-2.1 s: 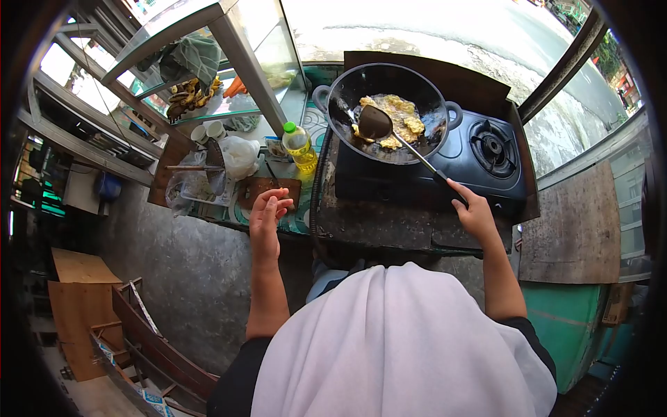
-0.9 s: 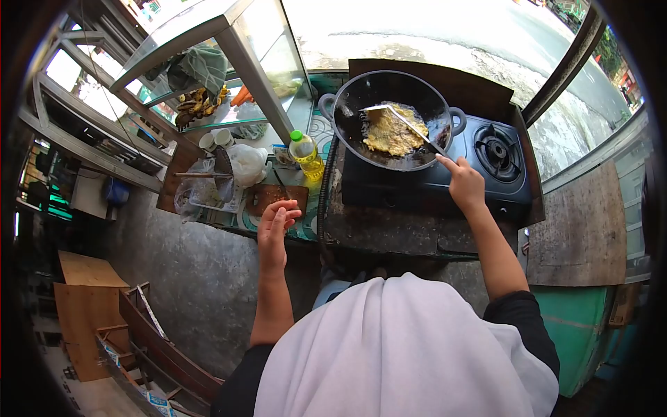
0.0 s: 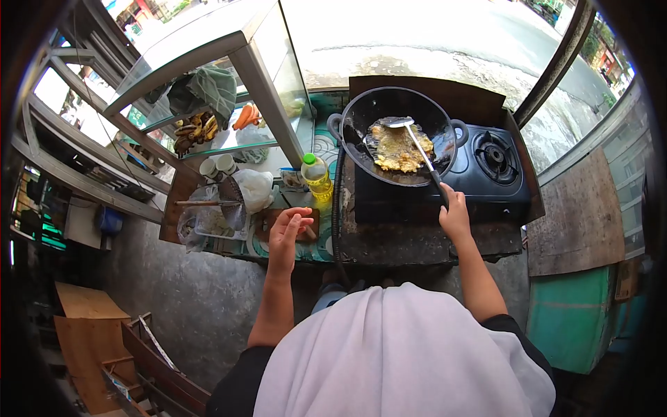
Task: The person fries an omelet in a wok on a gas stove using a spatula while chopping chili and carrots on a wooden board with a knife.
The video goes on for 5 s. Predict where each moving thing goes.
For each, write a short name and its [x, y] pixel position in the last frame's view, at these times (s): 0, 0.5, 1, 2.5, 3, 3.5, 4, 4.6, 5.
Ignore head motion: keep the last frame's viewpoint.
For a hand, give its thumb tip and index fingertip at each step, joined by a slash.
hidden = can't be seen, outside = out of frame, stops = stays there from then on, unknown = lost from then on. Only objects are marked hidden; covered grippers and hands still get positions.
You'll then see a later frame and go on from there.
knife with wooden handle: [299, 220] [299, 220] [299, 220] [279, 210] [292, 222] [292, 247] [290, 240] [291, 243] [287, 234]
left hand: [295, 216]/[304, 210] [262, 191]/[270, 187] [300, 162]/[300, 161] [280, 230]/[278, 223] stops
right hand: [444, 208]/[444, 185] [435, 223]/[442, 204] [422, 245]/[426, 232] [304, 235]/[298, 223] [306, 243]/[313, 240] [304, 263]/[311, 258] [303, 254]/[309, 250] [304, 255]/[313, 256] [303, 248]/[310, 247]

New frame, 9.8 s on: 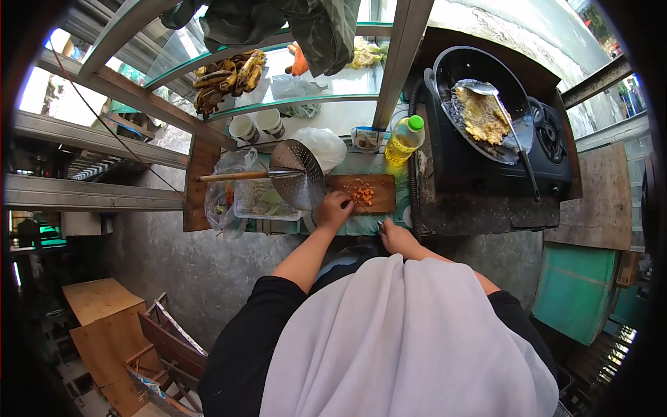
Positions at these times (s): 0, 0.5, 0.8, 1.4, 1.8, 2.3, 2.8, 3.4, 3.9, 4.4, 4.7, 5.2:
knife with wooden handle: [375, 220] [376, 218] [371, 215] [388, 216] [387, 220] [385, 214] [388, 219] [385, 217] [387, 220] [388, 211] stops
left hand: [351, 202]/[349, 199] [350, 200]/[348, 199] [351, 200]/[348, 200] [351, 205]/[348, 201] [353, 202]/[351, 200] [370, 208]/[361, 195] [368, 206]/[362, 198] [367, 206]/[365, 201] [366, 207]/[364, 204] [369, 204]/[365, 193] unknown
right hand: [383, 234]/[388, 228] [383, 233]/[387, 227] [384, 231]/[387, 226] [399, 234]/[404, 228] [397, 235]/[401, 230] [395, 236]/[401, 231] [398, 238]/[403, 233] [397, 239]/[402, 234] [397, 239]/[402, 234] [399, 231]/[404, 226] stops

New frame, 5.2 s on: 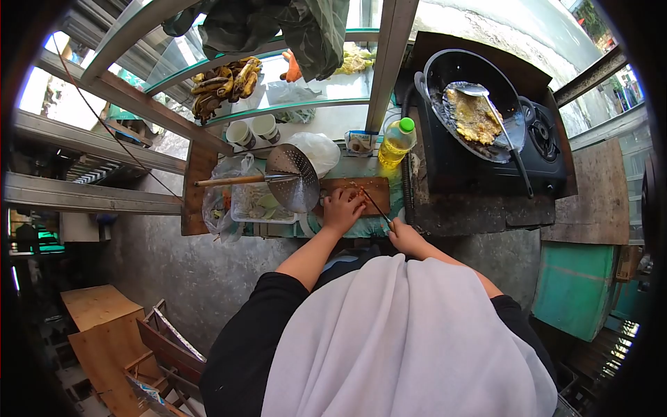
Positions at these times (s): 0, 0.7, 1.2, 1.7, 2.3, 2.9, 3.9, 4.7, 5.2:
metal spatula with black handle: [499, 121] [499, 121] [499, 121] [499, 121] [499, 121] [499, 121] [535, 132] [531, 149] [515, 150]
left hand: [363, 209]/[362, 200] [363, 208]/[363, 199] [363, 208]/[363, 200] [363, 207]/[363, 199] [359, 204]/[355, 196] [364, 206]/[364, 195] [392, 190]/[389, 185] [382, 201]/[380, 196] [402, 214]/[399, 210]
right hand: [389, 232]/[395, 227] [391, 232]/[394, 228] [389, 234]/[395, 228] [390, 234]/[396, 228] [391, 232]/[393, 220] [501, 173]/[503, 166] [550, 182]/[555, 163] [563, 168]/[558, 161] [544, 185]/[541, 181]

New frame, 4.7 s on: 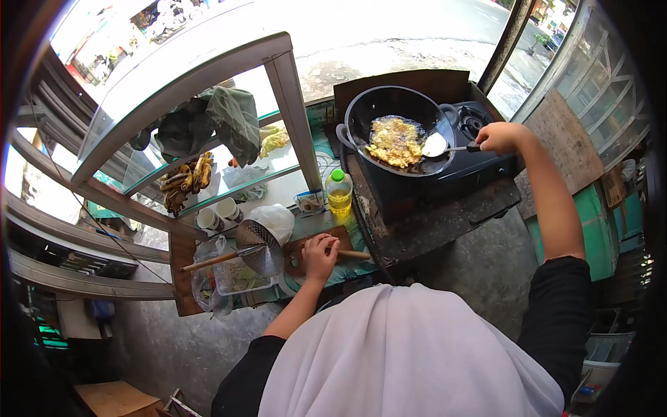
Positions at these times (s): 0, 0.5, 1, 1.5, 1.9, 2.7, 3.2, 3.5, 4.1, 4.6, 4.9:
metal spatula with black handle: [454, 148] [444, 156] [450, 141] [446, 132] [442, 141] [447, 136] [424, 134] [461, 135] [452, 140] [421, 148] [439, 140]
fried omelet: [395, 142] [393, 138] [396, 136] [398, 138] [395, 138] [390, 137] [389, 139] [394, 139] [399, 141] [408, 143] [412, 142]
perforated skimmer with wooden handle: [238, 253] [238, 253] [238, 253] [238, 253] [238, 253] [237, 253] [227, 241] [245, 249] [324, 253] [363, 227] [359, 223]
left hand: [338, 245]/[335, 242] [357, 250]/[353, 247] [373, 261]/[368, 260] [348, 273]/[346, 274] [268, 282]/[260, 277] [219, 263]/[212, 250] [206, 260]/[199, 257] [232, 278]/[218, 286] [320, 290]/[304, 296] [361, 279]/[349, 275] [374, 279]/[360, 275]
right hand: [486, 149]/[482, 146] [478, 173]/[475, 171] [486, 165]/[485, 154] [478, 155]/[475, 144] [478, 164]/[472, 155] [477, 178]/[477, 160] [459, 180]/[456, 161] [490, 178]/[487, 158] [486, 178]/[483, 160] [467, 183]/[460, 165] [482, 172]/[476, 156]

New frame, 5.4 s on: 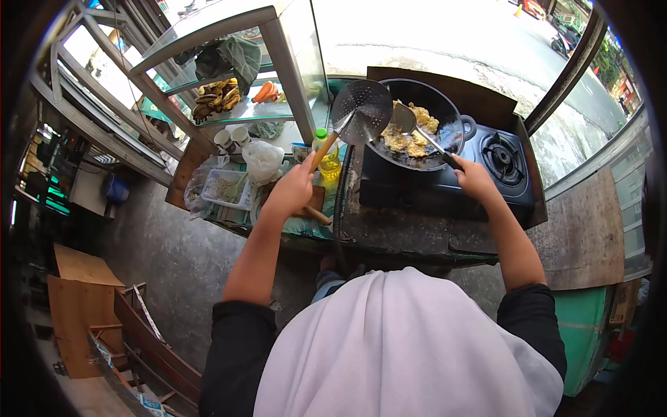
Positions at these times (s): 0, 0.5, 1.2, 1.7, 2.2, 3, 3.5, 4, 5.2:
metal spatula with black handle: [426, 138] [429, 140] [433, 138] [433, 138] [419, 134] [436, 146] [455, 130] [441, 137] [442, 131]
perforated skimmer with wooden handle: [341, 129] [363, 101] [390, 101] [391, 103] [372, 97] [390, 112] [395, 104] [377, 102] [377, 106]
left hand: [309, 177]/[311, 154] [333, 124]/[335, 108] [366, 117]/[361, 113] [369, 119]/[364, 118] [350, 101]/[347, 101] [370, 121]/[366, 121] [373, 119]/[383, 107] [353, 115]/[350, 115] [357, 127]/[367, 110]
right hand: [457, 172]/[454, 155] [462, 163]/[455, 156] [462, 164]/[457, 150] [468, 161]/[460, 153] [449, 161]/[445, 147] [464, 165]/[460, 159] [484, 154]/[480, 147] [473, 168]/[470, 156] [471, 164]/[468, 152]

